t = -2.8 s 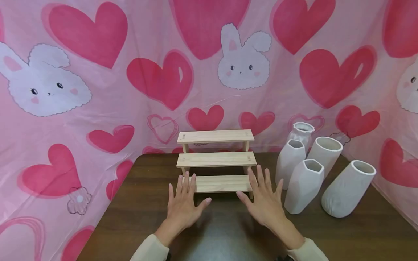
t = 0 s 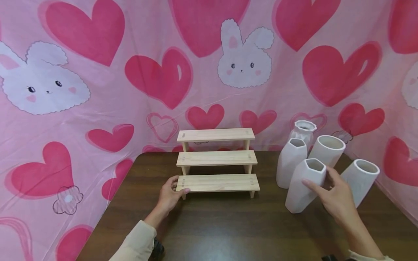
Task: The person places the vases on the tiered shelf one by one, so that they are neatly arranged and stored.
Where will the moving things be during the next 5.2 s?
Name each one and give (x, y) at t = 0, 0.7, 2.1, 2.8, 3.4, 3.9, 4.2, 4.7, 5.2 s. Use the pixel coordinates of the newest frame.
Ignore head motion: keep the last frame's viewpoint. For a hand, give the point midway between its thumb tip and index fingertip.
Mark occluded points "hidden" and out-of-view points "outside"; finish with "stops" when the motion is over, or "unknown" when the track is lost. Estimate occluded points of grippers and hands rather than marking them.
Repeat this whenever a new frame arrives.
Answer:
white faceted vase: (305, 186) (294, 183) (225, 163) (204, 160) stops
right hand: (314, 173) (304, 170) (225, 148) (202, 145) (198, 146) (199, 146) (200, 146) (219, 144) (255, 142)

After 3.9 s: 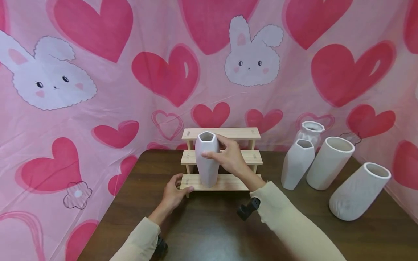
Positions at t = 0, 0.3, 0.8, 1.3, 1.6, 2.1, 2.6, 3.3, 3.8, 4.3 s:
white tapered textured vase: (359, 192) (359, 192) (359, 192) (359, 192) (359, 192) (359, 192) (358, 191) (358, 191) (350, 190) (325, 185)
right hand: (205, 145) (205, 145) (225, 143) (262, 142) (294, 139) (372, 141) (374, 170) (366, 173) (358, 172) (332, 167)

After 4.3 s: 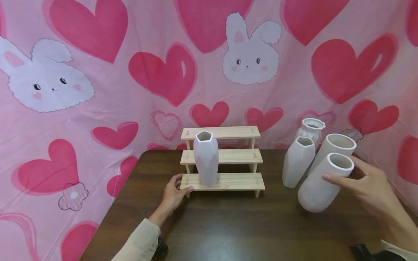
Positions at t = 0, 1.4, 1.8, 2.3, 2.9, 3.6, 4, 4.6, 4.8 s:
white tapered textured vase: (325, 183) (248, 161) (243, 160) stops
right hand: (333, 165) (246, 145) (240, 145) (238, 145) (240, 146) (267, 147) (299, 137) (311, 142) (305, 147)

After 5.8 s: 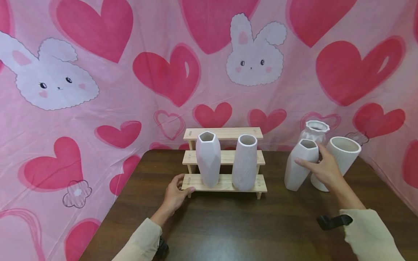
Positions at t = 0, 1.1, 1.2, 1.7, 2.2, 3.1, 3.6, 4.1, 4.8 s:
white faceted vase: (301, 165) (297, 144) (296, 140) (283, 119) (268, 112) (237, 118) (226, 124) (223, 129) (219, 131)
right hand: (305, 152) (305, 128) (304, 123) (289, 100) (272, 94) (234, 100) (223, 108) (219, 113) (215, 117)

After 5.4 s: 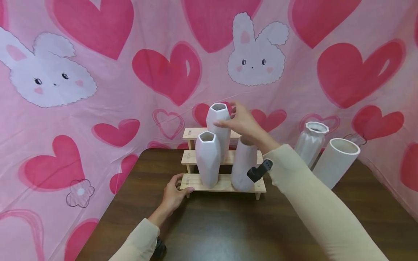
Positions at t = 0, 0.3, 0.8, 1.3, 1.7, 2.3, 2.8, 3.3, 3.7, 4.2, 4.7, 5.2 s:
white cylindrical vase: (335, 164) (335, 164) (335, 164) (335, 164) (335, 164) (335, 165) (335, 165) (333, 162) (323, 154) (302, 142) (278, 128) (264, 129)
right hand: (221, 113) (237, 108) (278, 114) (326, 127) (352, 139) (343, 151) (343, 152) (343, 147) (334, 139) (313, 122) (283, 110) (266, 112)

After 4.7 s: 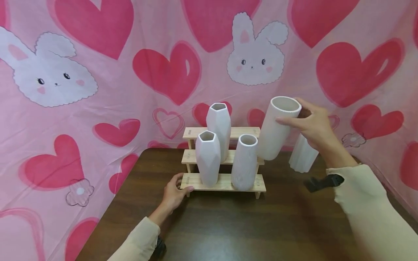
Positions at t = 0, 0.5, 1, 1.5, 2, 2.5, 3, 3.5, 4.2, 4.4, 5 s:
white cylindrical vase: (278, 128) (264, 129) (255, 129) (249, 130) stops
white ribbed vase with flared rim: (303, 155) (303, 155) (303, 155) (303, 155) (303, 155) (303, 155) (303, 155) (303, 155) (310, 140) stops
right hand: (283, 109) (265, 112) (255, 115) (248, 115) (246, 115) (262, 113) (315, 107) (322, 125) (315, 130) (315, 130) (320, 128)

